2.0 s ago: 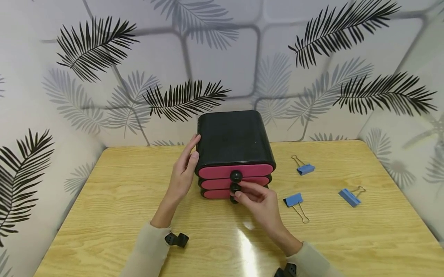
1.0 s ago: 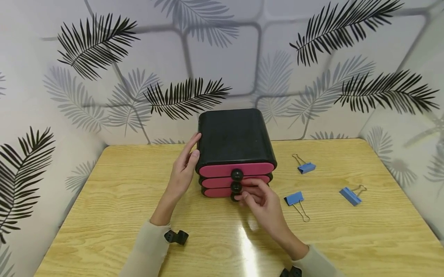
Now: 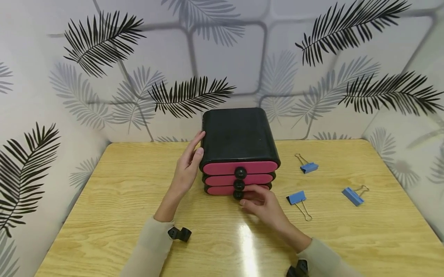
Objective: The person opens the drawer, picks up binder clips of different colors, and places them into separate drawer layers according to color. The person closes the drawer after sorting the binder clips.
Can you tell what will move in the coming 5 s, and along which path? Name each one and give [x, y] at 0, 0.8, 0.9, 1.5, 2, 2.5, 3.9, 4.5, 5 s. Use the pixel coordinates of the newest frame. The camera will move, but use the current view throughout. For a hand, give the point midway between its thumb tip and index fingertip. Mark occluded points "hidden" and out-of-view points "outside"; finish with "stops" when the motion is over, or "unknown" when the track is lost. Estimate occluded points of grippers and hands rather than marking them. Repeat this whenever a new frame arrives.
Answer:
pink drawer with black knob: [237, 190] [238, 195] [238, 198] [240, 206] stops
right hand: [240, 192] [240, 199] [240, 202] [242, 218] [242, 217] [243, 219] [274, 193] [292, 172] [304, 157]

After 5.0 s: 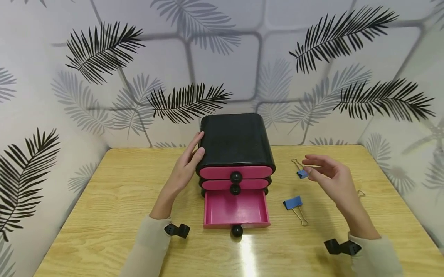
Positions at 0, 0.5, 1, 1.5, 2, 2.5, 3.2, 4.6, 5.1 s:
right hand: [300, 162] [306, 156] [309, 157] [302, 165] [299, 172] [298, 175] [304, 173] [306, 169] [304, 167]

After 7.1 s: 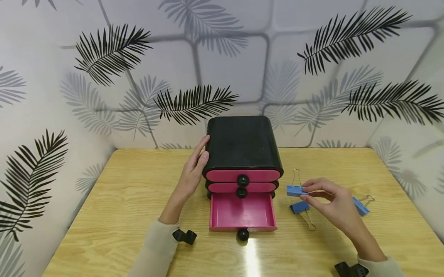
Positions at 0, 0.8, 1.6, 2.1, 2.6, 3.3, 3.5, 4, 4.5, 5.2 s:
blue binder clip: [297, 189] [289, 204] [281, 212] [276, 214] [269, 216] [255, 217] [251, 217] [241, 215] [231, 214] [225, 217]
right hand: [298, 191] [291, 204] [284, 212] [279, 215] [272, 216] [259, 216] [256, 215] [247, 212] [237, 210] [231, 213]

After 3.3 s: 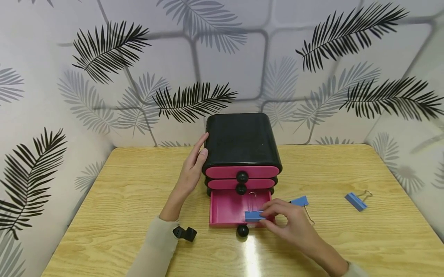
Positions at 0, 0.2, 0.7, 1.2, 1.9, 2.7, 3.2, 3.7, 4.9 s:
blue binder clip: [255, 214] [251, 213] [241, 211] [230, 211] [224, 214] [221, 214] [221, 215] stops
right hand: [259, 213] [255, 212] [246, 209] [236, 207] [230, 210] [228, 211] [228, 211] [228, 212] [244, 204]

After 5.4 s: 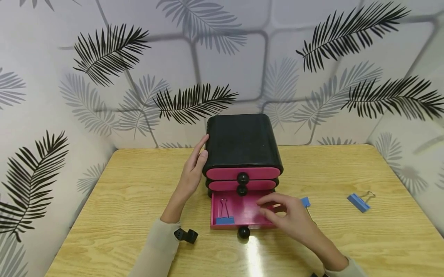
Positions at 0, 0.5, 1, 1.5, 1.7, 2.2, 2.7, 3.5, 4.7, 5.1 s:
blue binder clip: [304, 203] [304, 203] [304, 203] [304, 203] [304, 203] [304, 203] [302, 205] [305, 205] [313, 193] [310, 193]
right hand: [257, 203] [267, 200] [281, 197] [295, 188] [296, 188] [295, 192] [292, 200] [293, 199] [304, 182] [305, 182]

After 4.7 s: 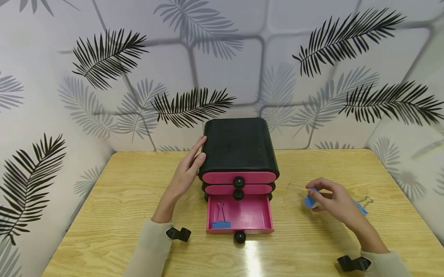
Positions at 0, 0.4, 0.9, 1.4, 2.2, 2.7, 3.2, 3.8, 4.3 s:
blue binder clip: [310, 198] [307, 197] [306, 193] [302, 194] [290, 202] [284, 208] [281, 213] [272, 217] [265, 218]
right hand: [301, 186] [302, 186] [302, 186] [299, 190] [289, 197] [285, 204] [282, 208] [274, 212] [267, 213]

